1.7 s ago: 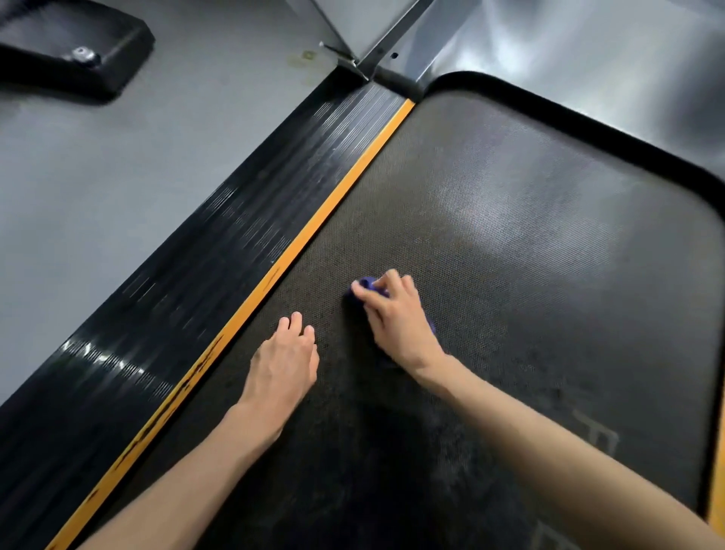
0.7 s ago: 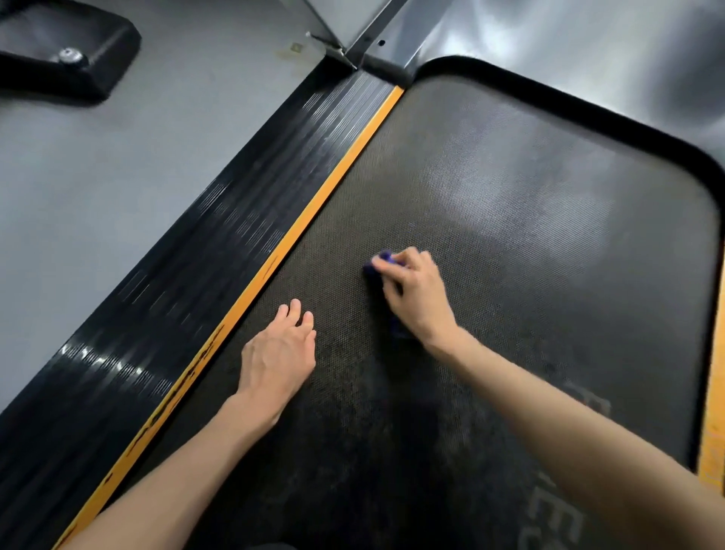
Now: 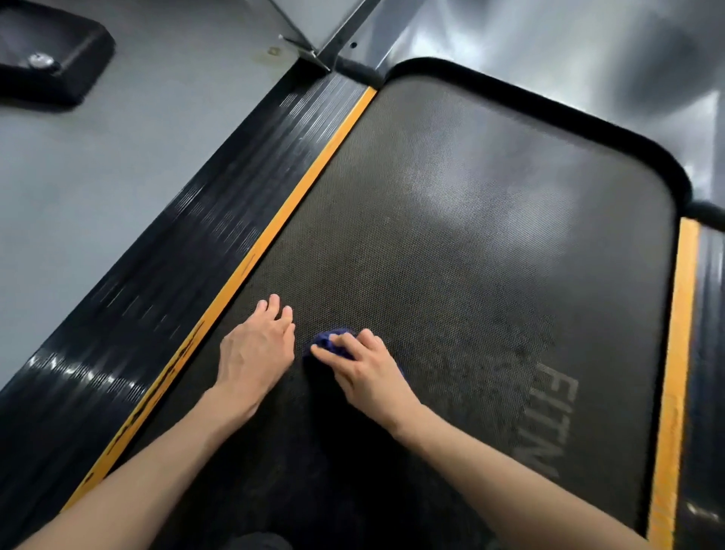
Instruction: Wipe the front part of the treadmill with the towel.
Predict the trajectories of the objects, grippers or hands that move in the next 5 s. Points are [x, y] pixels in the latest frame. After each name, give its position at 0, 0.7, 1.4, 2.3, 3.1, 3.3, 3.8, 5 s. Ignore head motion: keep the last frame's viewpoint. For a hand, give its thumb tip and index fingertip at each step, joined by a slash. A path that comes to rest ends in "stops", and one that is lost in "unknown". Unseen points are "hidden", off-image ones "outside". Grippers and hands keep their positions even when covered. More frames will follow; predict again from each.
blue towel: [333, 344] [484, 303] [566, 306] [435, 338] [592, 340] [540, 328] [570, 350] [543, 364]
left hand: [289, 323]/[288, 306] [361, 346]/[389, 315] [361, 354]/[375, 348] [367, 343]/[377, 337] [362, 350]/[375, 335] [360, 348]/[372, 344] [362, 348]/[371, 343] [368, 342]/[373, 344]
right hand: [336, 364]/[315, 348] [493, 314]/[482, 292] [567, 314]/[568, 291] [441, 376]/[429, 334] [568, 370]/[594, 331] [535, 356]/[540, 319] [564, 380]/[567, 343] [548, 389]/[543, 352]

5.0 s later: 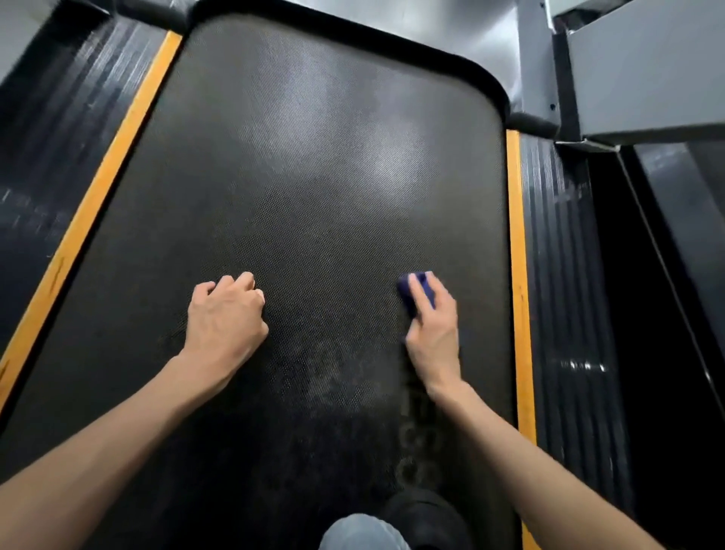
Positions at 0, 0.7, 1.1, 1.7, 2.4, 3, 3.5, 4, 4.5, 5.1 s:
blue towel: [416, 290] [378, 264] [475, 203] [476, 230] [436, 258] [381, 196] [447, 206] [456, 302] [480, 289] [459, 281]
left hand: [240, 322]/[247, 321] [240, 312]/[247, 319] [236, 326]/[248, 315] [235, 322]/[245, 315] [231, 330]/[241, 323] [232, 323]/[247, 311] [236, 316]/[253, 308] [252, 280]/[263, 278] [318, 323]/[335, 325] [303, 321]/[322, 293]
right hand: [423, 312]/[414, 280] [392, 309]/[378, 255] [462, 228]/[479, 192] [476, 246]/[482, 219] [430, 288]/[432, 247] [373, 224]/[368, 199] [432, 231]/[448, 193] [451, 342]/[458, 283] [489, 302]/[489, 272] [456, 301]/[455, 272]

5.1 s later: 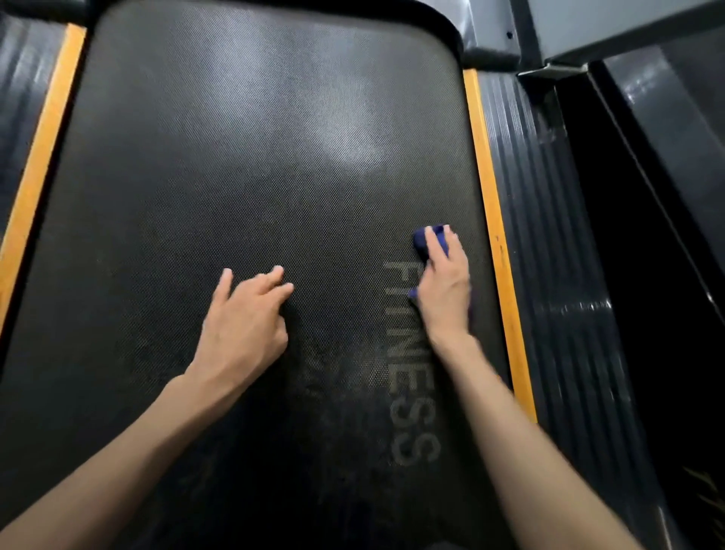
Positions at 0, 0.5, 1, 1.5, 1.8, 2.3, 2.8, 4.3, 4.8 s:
blue towel: [432, 244] [399, 246] [380, 257] [340, 282] [320, 311] [317, 341] [326, 335] [379, 362] [444, 268]
left hand: [268, 315]/[286, 282] [243, 329]/[265, 280] [241, 346]/[261, 281] [224, 353]/[258, 282] [236, 352]/[261, 286] [242, 349]/[260, 286] [235, 349]/[260, 286] [231, 345]/[260, 285] [230, 343]/[258, 285]
right hand: [432, 266]/[427, 235] [404, 276]/[395, 238] [382, 275]/[375, 248] [351, 300]/[335, 279] [348, 328]/[315, 308] [324, 351]/[303, 341] [336, 340]/[313, 333] [395, 372]/[364, 356] [453, 301]/[447, 254]

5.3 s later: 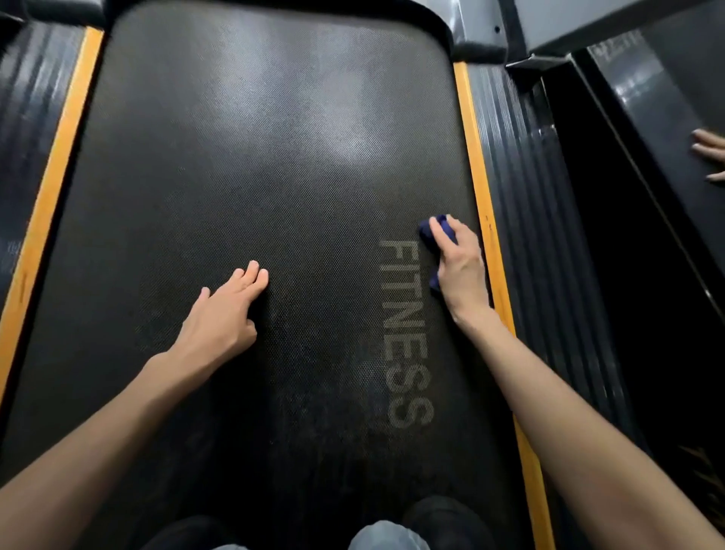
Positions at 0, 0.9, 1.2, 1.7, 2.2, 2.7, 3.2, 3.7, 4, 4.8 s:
blue towel: [438, 235] [349, 302] [403, 240] [416, 242] [440, 229] [446, 302] [377, 351] [326, 351] [410, 248] [207, 340]
left hand: [238, 318]/[263, 261] [234, 317]/[262, 261] [237, 317]/[262, 259] [236, 320]/[261, 260] [235, 322]/[262, 260] [234, 323]/[260, 260] [236, 319]/[263, 272] [213, 339]/[240, 319] [211, 342]/[240, 318] [130, 354]/[161, 317]
right hand: [447, 260]/[437, 224] [361, 316]/[337, 303] [409, 270]/[399, 232] [421, 273]/[411, 235] [437, 269]/[440, 216] [457, 339]/[447, 286] [396, 373]/[365, 344] [340, 375]/[309, 346] [412, 270]/[410, 237] [210, 361]/[182, 344]

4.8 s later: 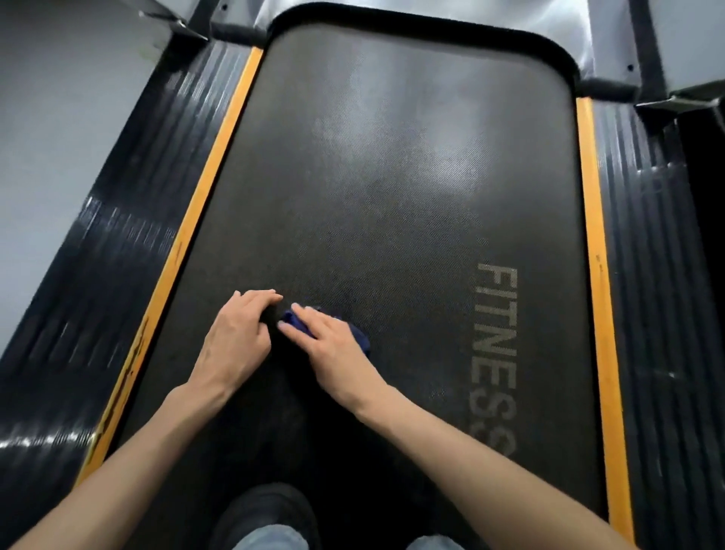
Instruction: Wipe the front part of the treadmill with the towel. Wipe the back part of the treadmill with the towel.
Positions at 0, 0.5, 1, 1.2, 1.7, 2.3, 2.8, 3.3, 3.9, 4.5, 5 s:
blue towel: [312, 327] [320, 314] [259, 227] [343, 275] [242, 235] [208, 264] [275, 290] [287, 312] [276, 312] [276, 340] [226, 313]
left hand: [251, 326]/[277, 299] [351, 329]/[326, 299] [264, 237]/[254, 209] [339, 289]/[348, 262] [238, 251]/[231, 210] [206, 290]/[203, 241] [261, 319]/[285, 282] [282, 341]/[307, 305] [267, 345]/[282, 304] [197, 316]/[219, 321] [156, 442]/[156, 393]
right hand: [313, 346]/[289, 326] [360, 259]/[359, 242] [402, 266]/[395, 234] [402, 267]/[395, 236] [403, 265]/[396, 236] [404, 264]/[397, 237] [403, 266]/[397, 237] [404, 269]/[396, 238] [403, 269]/[398, 236] [268, 326]/[278, 301] [226, 344]/[207, 305]

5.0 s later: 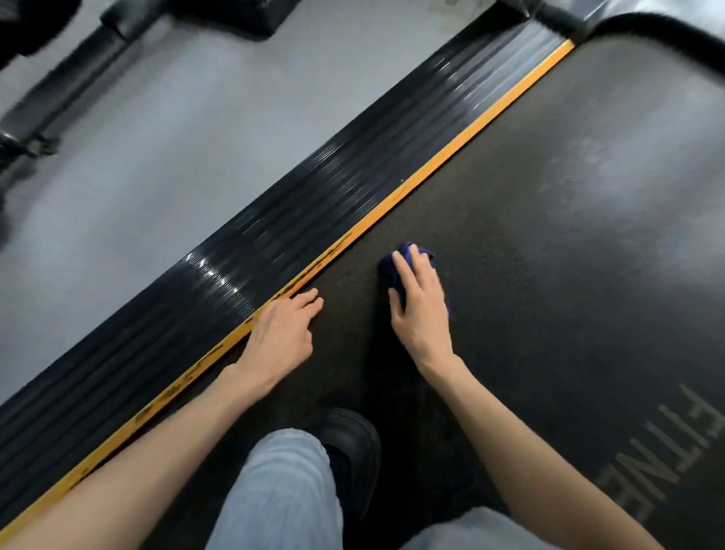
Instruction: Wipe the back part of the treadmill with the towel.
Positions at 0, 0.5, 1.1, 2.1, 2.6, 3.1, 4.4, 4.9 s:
blue towel: [408, 266] [400, 244] [464, 239] [416, 388] [438, 314] [435, 284] [452, 241] [409, 222]
left hand: [308, 326]/[324, 291] [298, 347]/[319, 299] [301, 338]/[316, 298] [368, 353]/[398, 313] [307, 338]/[319, 296] [310, 348]/[323, 295] stops
right hand: [392, 291]/[399, 252] [406, 270]/[395, 233] [469, 265]/[465, 228] [417, 422]/[405, 379] [431, 356]/[432, 314] [438, 318]/[436, 277] [461, 266]/[445, 234] [429, 245]/[408, 211]

